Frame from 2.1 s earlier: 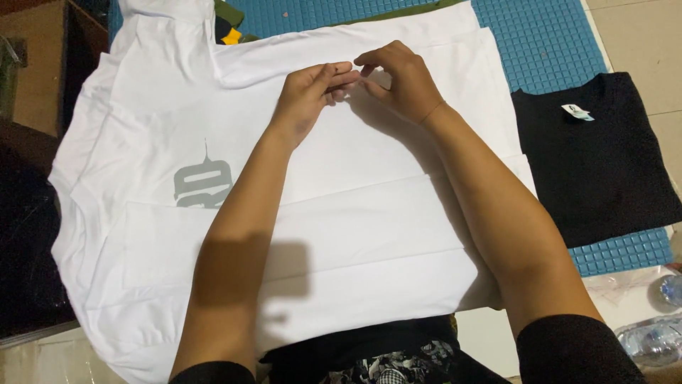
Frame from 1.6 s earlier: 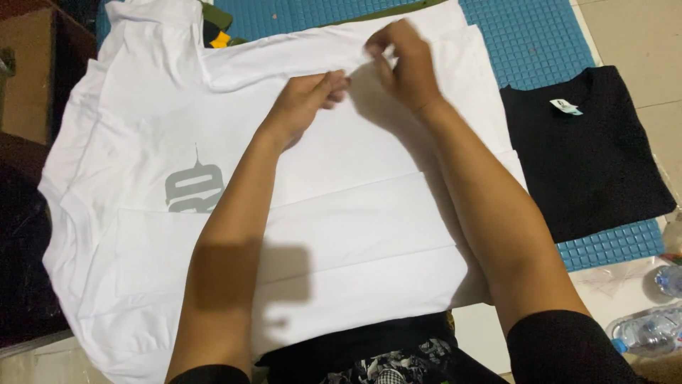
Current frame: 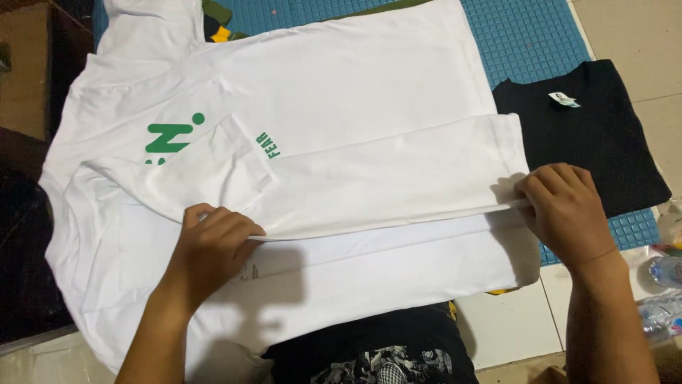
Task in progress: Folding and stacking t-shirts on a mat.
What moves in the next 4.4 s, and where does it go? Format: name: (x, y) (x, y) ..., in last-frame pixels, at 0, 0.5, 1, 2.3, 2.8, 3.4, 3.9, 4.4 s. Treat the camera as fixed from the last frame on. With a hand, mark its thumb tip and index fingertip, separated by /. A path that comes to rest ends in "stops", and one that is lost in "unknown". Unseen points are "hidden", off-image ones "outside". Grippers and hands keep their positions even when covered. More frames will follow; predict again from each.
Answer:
white t-shirt with grey print: (314, 208) (310, 212) (318, 209) (299, 209) (302, 207) (309, 203) stops
left hand: (262, 234)/(256, 241) (52, 192)/(57, 153) (60, 176)/(66, 168) (226, 228)/(214, 210) (287, 179)/(282, 156) (304, 142)/(287, 148) (304, 140)/(291, 142) (308, 200)/(304, 157)
right hand: (522, 202)/(528, 197) (299, 179)/(311, 175) (188, 190)/(193, 168) (401, 153)/(394, 137) (439, 133)/(448, 116) (454, 108)/(474, 102) (459, 90)/(475, 98) (422, 161)/(424, 111)

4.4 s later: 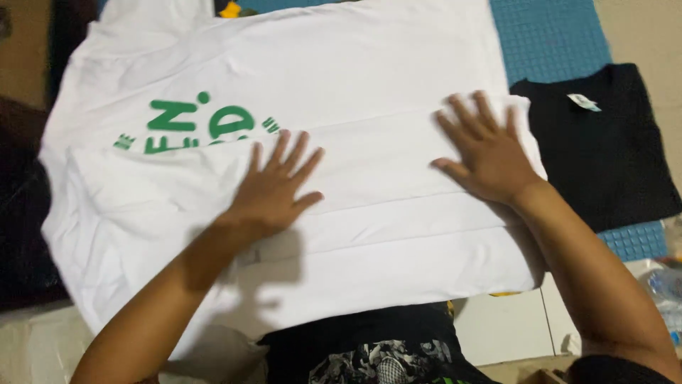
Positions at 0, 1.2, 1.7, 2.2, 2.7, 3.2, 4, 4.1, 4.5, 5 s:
white t-shirt with grey print: (314, 192) (303, 197) (298, 200) (301, 187) (303, 198) (311, 194) (254, 202) (246, 196) stops
left hand: (316, 192)/(314, 147) (113, 205)/(114, 212) (152, 193)/(118, 180) (280, 193)/(269, 150) (500, 118)/(500, 95) (510, 102)/(514, 76) (279, 157)/(300, 163) (294, 169)/(300, 167) (267, 190)/(247, 150) (323, 187)/(309, 143)
right hand: (437, 160)/(442, 107) (192, 181)/(199, 183) (216, 186)/(194, 148) (425, 145)/(445, 99) (550, 117)/(559, 96) (526, 147)/(528, 150) (318, 186)/(307, 129) (308, 190)/(299, 131) (371, 146)/(359, 108) (329, 167)/(330, 132)

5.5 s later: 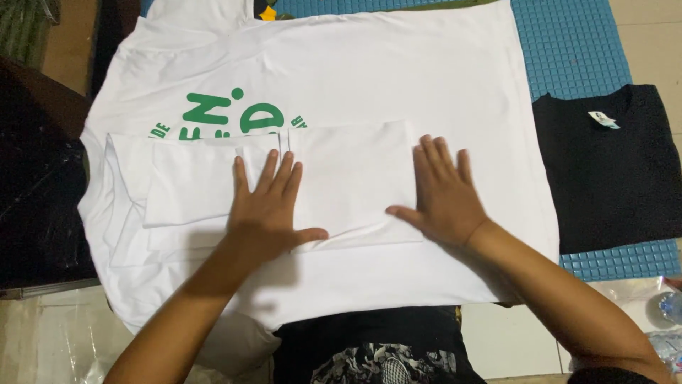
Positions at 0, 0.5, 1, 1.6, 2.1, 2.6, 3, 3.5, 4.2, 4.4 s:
white t-shirt with grey print: (275, 190) (274, 188) (391, 173) (317, 197) (308, 188) (311, 187) (316, 127) (358, 174) stops
left hand: (331, 233)/(299, 168) (318, 207)/(306, 164) (418, 205)/(404, 162) (262, 202)/(251, 166) (248, 189)/(207, 146) (296, 218)/(281, 182) (298, 165)/(314, 145) (306, 194)/(286, 160) (313, 215)/(304, 217) (308, 213)/(301, 217)
right hand: (384, 210)/(413, 151) (395, 176)/(405, 161) (516, 123)/(538, 122) (303, 194)/(309, 180) (308, 204)/(311, 163) (347, 186)/(377, 172) (356, 168)/(372, 152) (363, 262)/(365, 238) (424, 195)/(430, 201) (422, 196)/(433, 203)

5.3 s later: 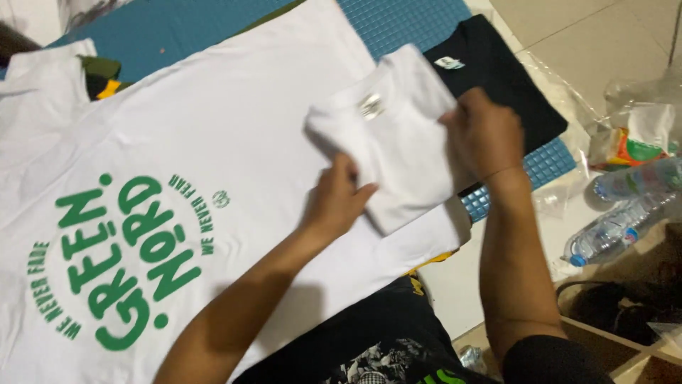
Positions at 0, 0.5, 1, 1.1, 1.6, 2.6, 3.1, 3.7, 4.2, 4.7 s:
white t-shirt with grey print: (392, 139) (479, 99) (442, 114) (322, 165) stops
white t-shirt with green print: (218, 203) (218, 203) (218, 203) (218, 203) (232, 208) (245, 214) (240, 192) (218, 181) (192, 199) (183, 200)
left hand: (372, 187)/(352, 171) (449, 152)/(435, 135) (345, 312)/(367, 256) (295, 319)/(324, 274) (225, 354)/(231, 354) outside outside outside outside outside
right hand: (446, 117)/(461, 109) (507, 81)/(523, 63) (423, 135)/(427, 102) (401, 168)/(393, 140) (274, 332)/(252, 315) unknown

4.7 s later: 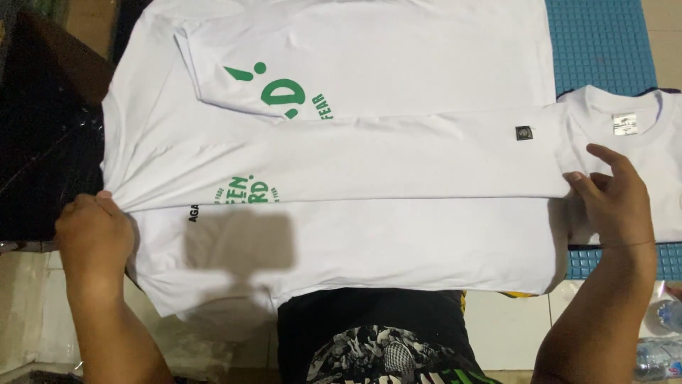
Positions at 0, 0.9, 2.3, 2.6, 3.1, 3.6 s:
white t-shirt with green print: (336, 117) (330, 161) (360, 162) (368, 162) (369, 157) (354, 155)
left hand: (98, 198)/(95, 208) (278, 209)/(273, 188) (218, 229)/(176, 210) (213, 231)/(169, 216) (243, 113)/(214, 92) (192, 169)/(182, 155)
right hand: (570, 177)/(588, 148) (494, 204)/(506, 191) (313, 195)/(309, 152) (275, 121)/(275, 104) (297, 110)/(285, 76) (269, 158)/(267, 143)

